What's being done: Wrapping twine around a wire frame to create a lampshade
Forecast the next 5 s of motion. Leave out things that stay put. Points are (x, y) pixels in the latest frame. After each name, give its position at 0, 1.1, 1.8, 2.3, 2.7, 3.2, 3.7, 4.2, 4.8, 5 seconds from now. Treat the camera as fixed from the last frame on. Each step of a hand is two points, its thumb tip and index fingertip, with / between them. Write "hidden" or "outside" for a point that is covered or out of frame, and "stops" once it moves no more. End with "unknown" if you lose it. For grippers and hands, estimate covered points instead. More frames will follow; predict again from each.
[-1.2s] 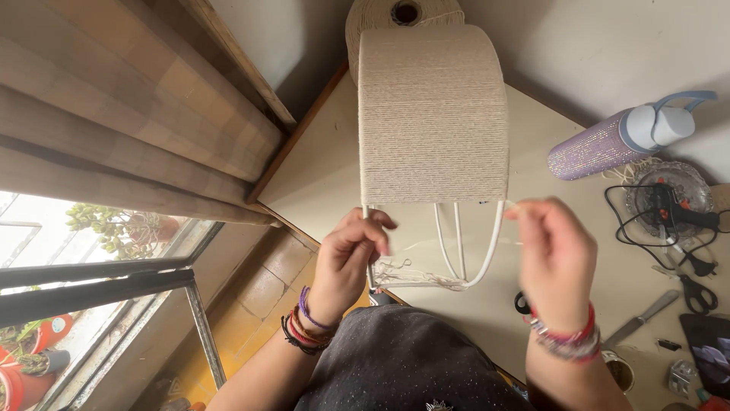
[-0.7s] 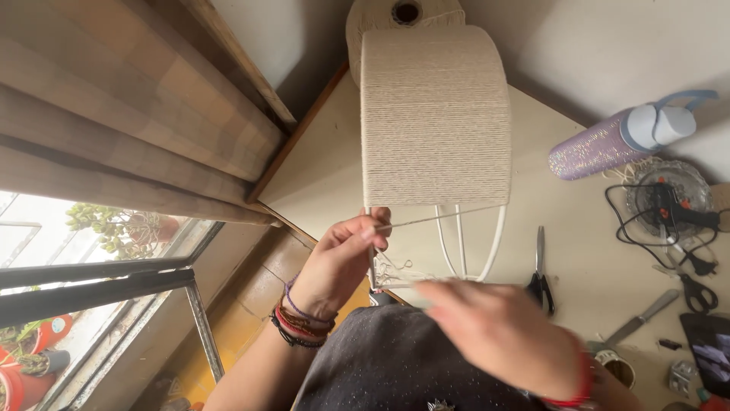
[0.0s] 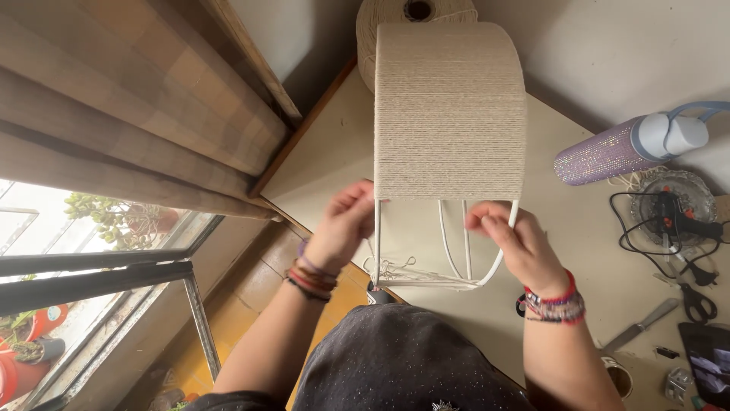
twine-wrapped wire lampshade frame: (448, 151) (450, 153) (461, 130) (461, 130) (466, 138) (457, 153) (449, 201) stops
black binder clip: hidden hidden (496, 197) (523, 188) (545, 197) (528, 205) (521, 224) stops
bunch of loose twine strands: (420, 277) (420, 277) (420, 277) (420, 277) (420, 277) (420, 277) (420, 277) (420, 277) (432, 303) (431, 307)
long cream twine strand: hidden (403, 232) hidden hidden hidden hidden (459, 285) stops
left hand: (376, 193)/(382, 200) (388, 198)/(401, 201) (372, 205)/(375, 214) (376, 204)/(380, 216) (379, 201)/(382, 219) (380, 204)/(383, 216) (351, 262)/(337, 246) (431, 332)/(430, 319) (422, 294)/(425, 296) (413, 300)/(410, 303)
right hand: (485, 215)/(467, 221) (503, 238)/(413, 212) (491, 206)/(501, 200) (523, 198)/(524, 206) (544, 213)/(552, 216) (534, 209)/(551, 213) (502, 284)/(512, 283) (453, 286)/(451, 289) (450, 306)/(451, 308) (452, 307)/(449, 307)

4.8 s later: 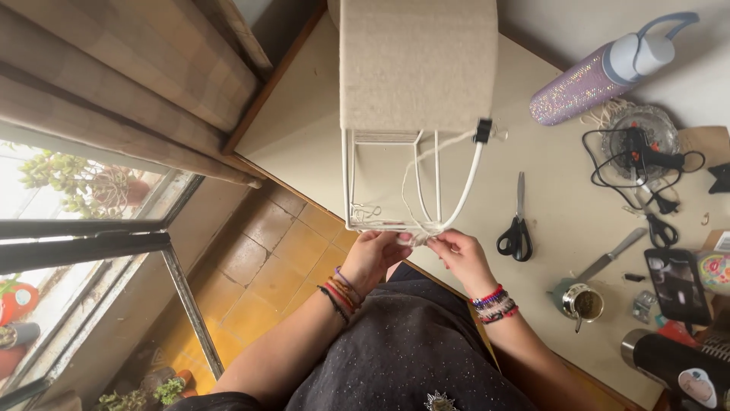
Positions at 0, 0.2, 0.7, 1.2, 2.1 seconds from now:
bunch of loose twine strands: (411, 236) (410, 240) (406, 237) (385, 268) (397, 221)
left hand: (401, 231)/(404, 234) (392, 238)/(390, 242) (411, 238)/(401, 235) (347, 240)/(344, 237) (363, 221)/(354, 194)
right hand: (429, 241)/(430, 244) (430, 243)/(428, 243) (424, 253)/(421, 253) (452, 248)/(431, 254) (454, 238)/(454, 232)

